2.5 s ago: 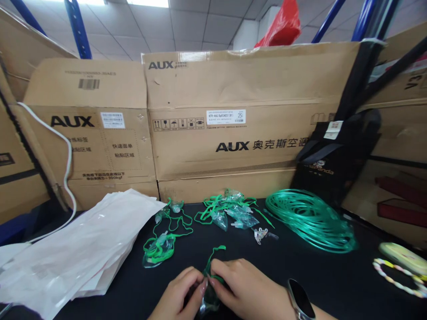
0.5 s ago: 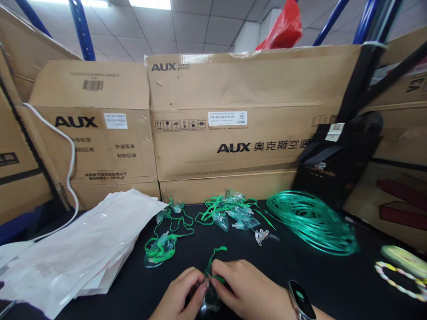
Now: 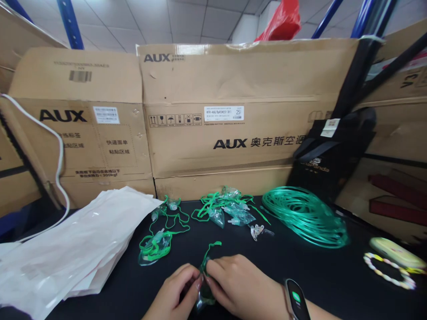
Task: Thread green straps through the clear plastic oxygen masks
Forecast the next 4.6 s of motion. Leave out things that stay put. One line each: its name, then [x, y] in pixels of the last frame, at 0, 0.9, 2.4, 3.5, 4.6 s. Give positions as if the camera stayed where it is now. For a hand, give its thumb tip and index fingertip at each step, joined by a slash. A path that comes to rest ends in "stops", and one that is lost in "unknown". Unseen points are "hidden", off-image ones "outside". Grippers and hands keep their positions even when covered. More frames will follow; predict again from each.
clear oxygen mask with green strap: [205, 291] [205, 290] [202, 271] stops
left hand: [202, 277]/[202, 292] [202, 278]/[203, 293] [198, 265]/[200, 278] [200, 266]/[202, 279] [200, 268]/[201, 282]
right hand: [211, 279]/[213, 282] [210, 280]/[212, 281] [216, 245]/[204, 240] [210, 273]/[210, 275] [217, 260]/[204, 261]

